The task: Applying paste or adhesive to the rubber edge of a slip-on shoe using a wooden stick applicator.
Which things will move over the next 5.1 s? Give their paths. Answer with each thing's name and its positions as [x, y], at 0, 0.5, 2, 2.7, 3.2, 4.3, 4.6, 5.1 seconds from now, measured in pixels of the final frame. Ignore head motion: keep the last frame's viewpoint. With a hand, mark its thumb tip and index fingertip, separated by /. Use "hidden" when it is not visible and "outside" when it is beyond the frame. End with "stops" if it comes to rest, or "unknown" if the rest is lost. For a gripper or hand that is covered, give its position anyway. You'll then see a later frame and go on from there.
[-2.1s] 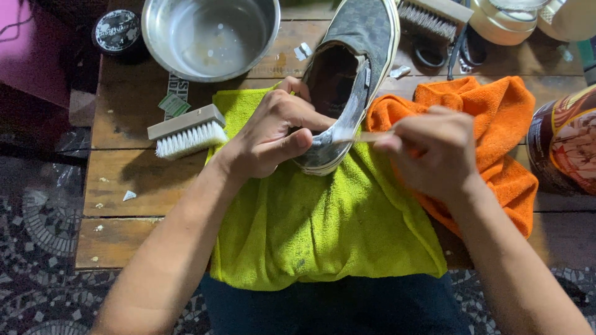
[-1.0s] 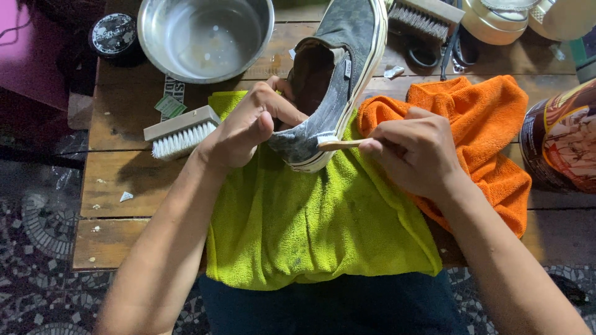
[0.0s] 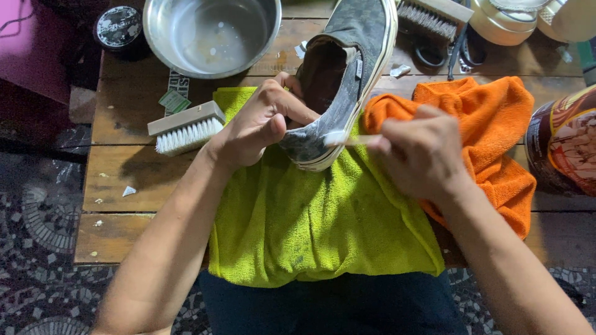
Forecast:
gray checkered slip-on shoe: [345, 68] [344, 77] [339, 79] [344, 80] [350, 77] [344, 82] stops
wooden toothbrush applicator: [365, 140] [363, 155] [375, 144] [360, 157] [361, 170] [380, 168] [386, 161] [378, 162]
left hand: [278, 125]/[309, 150] [298, 140]/[347, 140] [322, 141]/[341, 149] [343, 138]/[344, 146] [353, 140]/[361, 143] [357, 144]/[356, 152] [354, 146]/[359, 150] [346, 145]/[350, 147]
right hand: [369, 142]/[396, 155] [360, 159]/[384, 162] [376, 140]/[381, 139] [362, 153]/[366, 150] [360, 169]/[377, 160] [380, 164]/[386, 162] [387, 156]/[394, 159] [376, 160]/[384, 157]

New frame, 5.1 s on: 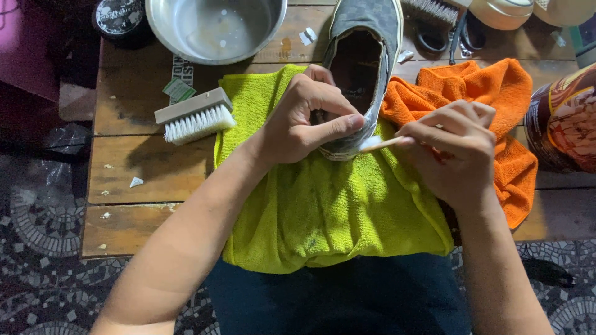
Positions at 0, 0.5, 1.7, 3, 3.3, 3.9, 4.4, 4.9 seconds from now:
gray checkered slip-on shoe: [362, 61] [363, 60] [360, 57] [346, 53] [346, 54] [346, 53] [350, 52] [359, 38]
wooden toothbrush applicator: [391, 142] [383, 147] [398, 122] [346, 143] [351, 138] [363, 135] [403, 94] [396, 70]
left hand: [364, 123]/[366, 127] [361, 120]/[365, 124] [336, 118]/[339, 127] [297, 68]/[324, 126] [294, 75]/[331, 128] [301, 79]/[332, 125] [312, 90]/[334, 124] [329, 99]/[333, 124]
right hand: [390, 140]/[397, 137] [385, 141]/[389, 141] [404, 121]/[404, 124] [351, 150]/[355, 143] [357, 150]/[356, 144] [368, 146]/[367, 142] [409, 92]/[421, 125] [403, 71]/[397, 75]

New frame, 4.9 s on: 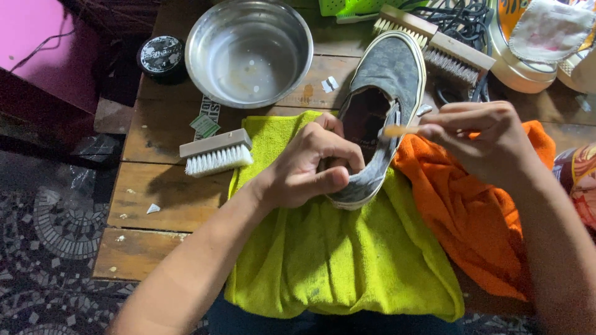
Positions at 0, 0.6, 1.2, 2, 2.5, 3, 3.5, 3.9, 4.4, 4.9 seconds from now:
gray checkered slip-on shoe: [378, 114] [388, 104] [388, 109] [382, 126] [385, 125] [389, 122] [388, 120] [389, 119] [382, 121] [384, 124]
wooden toothbrush applicator: [413, 130] [423, 119] [428, 130] [404, 185] [429, 147] [404, 172] [431, 124] [415, 148] [423, 159] [436, 102]
left hand: [344, 175]/[347, 184] [364, 188]/[363, 181] [367, 217]/[378, 172] [367, 184]/[370, 186] [368, 179]/[376, 185] [365, 179]/[399, 173] [369, 181]/[398, 175] [372, 186]/[393, 179] [371, 190]/[398, 174] [368, 181]/[387, 176]
right hand: [420, 133]/[415, 134] [433, 122]/[433, 116] [436, 133]/[436, 125] [411, 192]/[410, 172] [419, 148]/[457, 147] [408, 175]/[424, 165] [431, 117]/[443, 135] [416, 142]/[436, 158] [420, 159]/[437, 162] [438, 101]/[457, 117]

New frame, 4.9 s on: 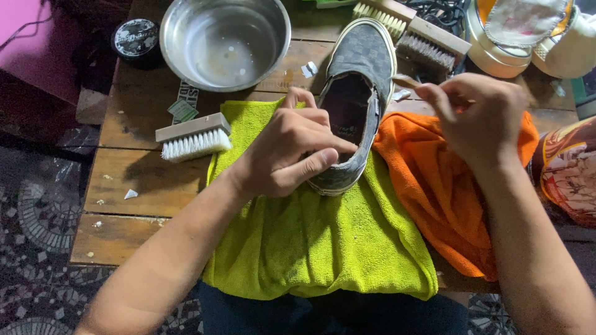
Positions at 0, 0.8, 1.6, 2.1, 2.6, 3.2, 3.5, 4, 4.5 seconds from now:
wooden toothbrush applicator: [413, 84] [366, 182] [372, 176] [401, 168] [410, 167] [400, 171] [396, 178] [388, 188] [390, 188]
left hand: [338, 157]/[359, 154] [346, 166]/[357, 169] [348, 165]/[350, 178] [322, 191]/[358, 169] [339, 178]/[365, 164] [350, 177]/[376, 161] [345, 181]/[375, 164] [343, 189]/[376, 166] [351, 188]/[378, 167]
right hand: [415, 83]/[433, 99] [350, 196]/[386, 181] [357, 187]/[401, 177] [385, 178]/[426, 161] [390, 180]/[442, 163] [379, 184]/[432, 168] [363, 184]/[430, 193] [362, 187]/[404, 197] [365, 186]/[402, 196]

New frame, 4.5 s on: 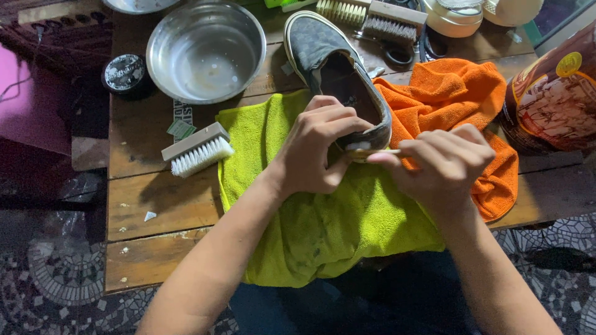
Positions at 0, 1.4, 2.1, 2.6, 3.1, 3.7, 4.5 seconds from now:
gray checkered slip-on shoe: [341, 80] [341, 84] [327, 86] [331, 107] [318, 106] [326, 114] [350, 117]
wooden toothbrush applicator: [386, 152] [400, 148] [311, 38] [256, 60] [251, 64] [259, 64] [269, 102]
left hand: [352, 160]/[371, 135] [346, 162]/[364, 138] [344, 165]/[352, 142] [344, 163]/[343, 150] [345, 159]/[341, 151] [346, 158]/[340, 151] [362, 165]/[348, 146]
right hand: [364, 155]/[398, 158] [386, 150]/[422, 160] [335, 52]/[345, 51] [291, 56]/[301, 65] [288, 69]/[267, 72] [305, 68]/[293, 73] [316, 77]/[286, 90]

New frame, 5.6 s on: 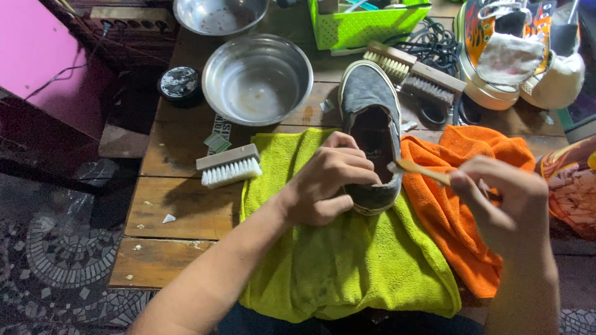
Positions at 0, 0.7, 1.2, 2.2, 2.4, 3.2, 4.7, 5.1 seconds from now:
wooden toothbrush applicator: [432, 175] [418, 215] [411, 216] [414, 212] [400, 214] [412, 207] [397, 214] [408, 210]
left hand: [348, 210]/[375, 193] [382, 185]/[370, 196] [381, 186]/[358, 198] [382, 189]/[355, 203] [381, 189]/[355, 204] [379, 187]/[347, 198] [373, 187]/[339, 188] [371, 186]/[339, 186]
right hand: [448, 177]/[451, 196] [426, 215]/[433, 218] [420, 214]/[432, 219] [423, 211]/[432, 217] [411, 211]/[424, 217] [419, 207]/[432, 215] [400, 214]/[417, 214] [413, 210]/[427, 210]

